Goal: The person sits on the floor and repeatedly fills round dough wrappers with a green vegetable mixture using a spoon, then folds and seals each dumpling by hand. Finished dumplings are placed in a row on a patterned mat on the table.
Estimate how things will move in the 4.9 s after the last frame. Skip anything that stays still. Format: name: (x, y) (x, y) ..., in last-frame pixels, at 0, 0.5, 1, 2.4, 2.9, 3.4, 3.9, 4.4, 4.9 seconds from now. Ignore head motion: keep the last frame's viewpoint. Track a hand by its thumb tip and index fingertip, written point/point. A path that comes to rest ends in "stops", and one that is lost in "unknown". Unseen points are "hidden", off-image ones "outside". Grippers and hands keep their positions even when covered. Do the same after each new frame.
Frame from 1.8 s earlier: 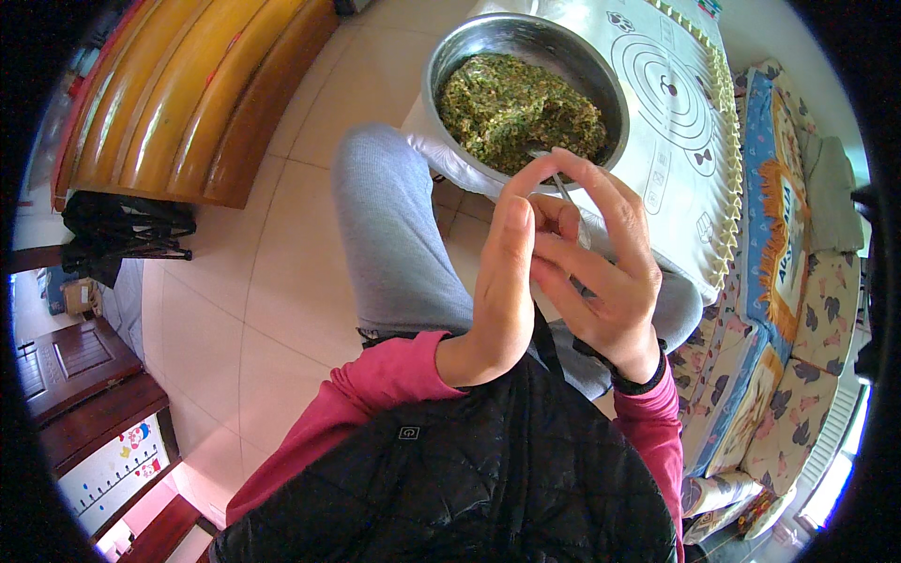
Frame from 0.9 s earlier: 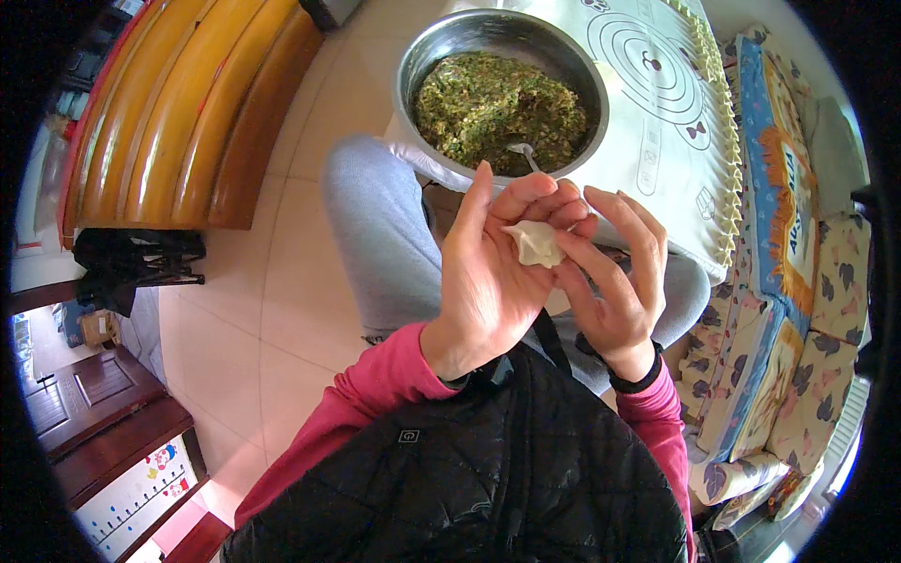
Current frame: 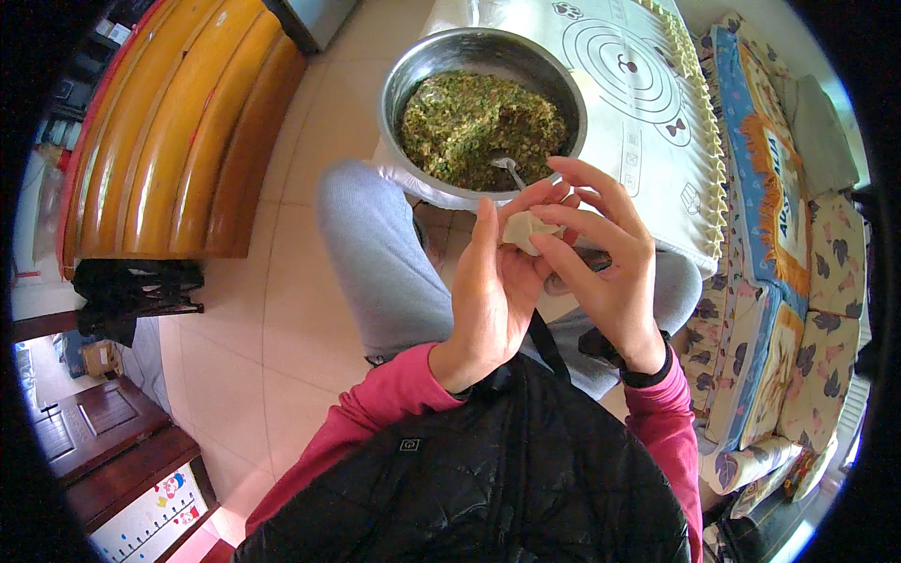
folded dumpling: (528, 232) (532, 232) (726, 68) (702, 85) hidden hidden hidden hidden hidden
round dough wrapper: hidden (581, 85) (581, 85) (581, 85) (581, 85) (572, 86) (619, 62) (556, 186) (411, 166)
left hand: (477, 202)/(547, 182) (478, 197)/(541, 167) (364, 217)/(410, 175) (308, 190)/(314, 170) (362, 222)/(391, 172) (340, 246)/(364, 197) (456, 165)/(522, 160) (541, 148)/(591, 162) (423, 139)/(439, 135)
right hand: (548, 246)/(549, 211) (557, 238)/(555, 223) (744, 64)/(745, 49) (706, 83)/(704, 77) (606, 96)/(613, 97) (588, 91)/(587, 94) (635, 69)/(628, 68) (590, 253)/(583, 220) (682, 95)/(679, 96)

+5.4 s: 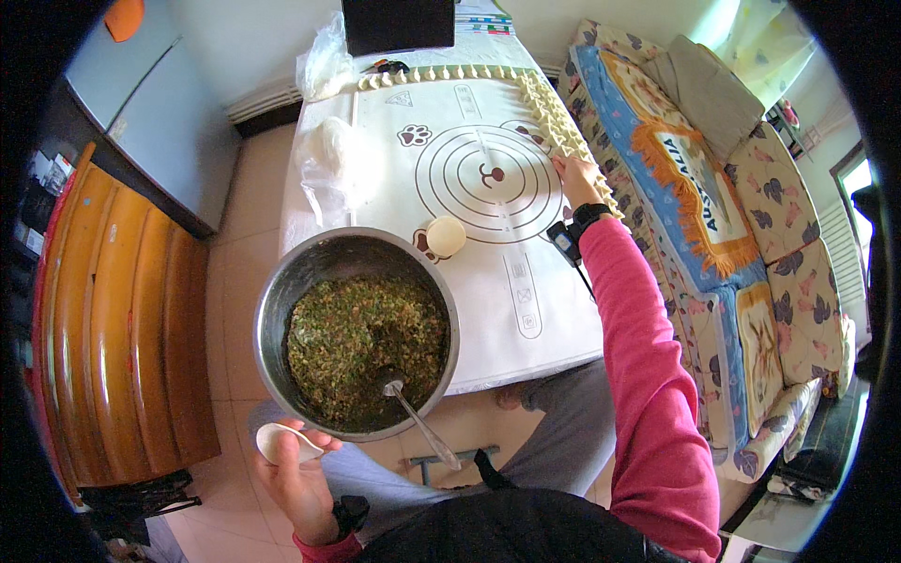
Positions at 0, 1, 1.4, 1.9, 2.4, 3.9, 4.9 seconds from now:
round dough wrapper: (287, 443) (344, 431) (341, 439) (286, 450) (309, 464) (327, 438) (319, 453)
metal spoon: (420, 422) (420, 422) (420, 422) (408, 376) (386, 357) (429, 358) (419, 378)
left hand: (277, 435)/(290, 424) (308, 451)/(357, 402) (322, 424)/(355, 398) (286, 451)/(291, 434) (304, 456)/(313, 443) (295, 430)/(322, 409) (295, 447)/(312, 423)
right hand: (565, 156)/(560, 155) (372, 417)/(358, 396) (468, 384)/(436, 359) (433, 386)/(422, 373) (399, 357)/(394, 346) (447, 352)/(434, 342) (432, 375)/(428, 366)

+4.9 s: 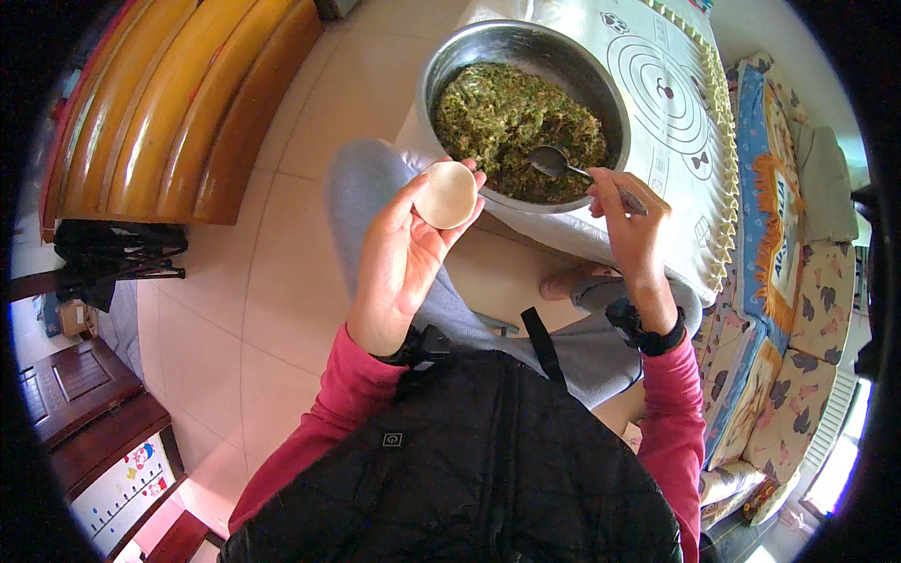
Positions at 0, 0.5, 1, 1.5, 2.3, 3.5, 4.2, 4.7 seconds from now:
round dough wrapper: (445, 194) (436, 195) (458, 187) (489, 196) (496, 204) (508, 237) (514, 241) (454, 209)
metal spoon: (587, 176) (568, 171) (617, 171) (540, 255) (618, 245) (627, 247) (626, 239) (580, 179)
left hand: (421, 174)/(451, 162) (412, 176)/(442, 161) (423, 163)/(458, 153) (449, 160)/(493, 165) (461, 168)/(507, 164) (474, 179)/(531, 199) (480, 181)/(539, 212) (408, 177)/(459, 175)
right hand: (598, 180)/(594, 173) (578, 162)/(568, 166) (651, 175)/(626, 168) (555, 302)/(551, 287) (655, 252)/(637, 240) (657, 245)/(642, 234) (669, 229)/(651, 227) (585, 191)/(585, 179)

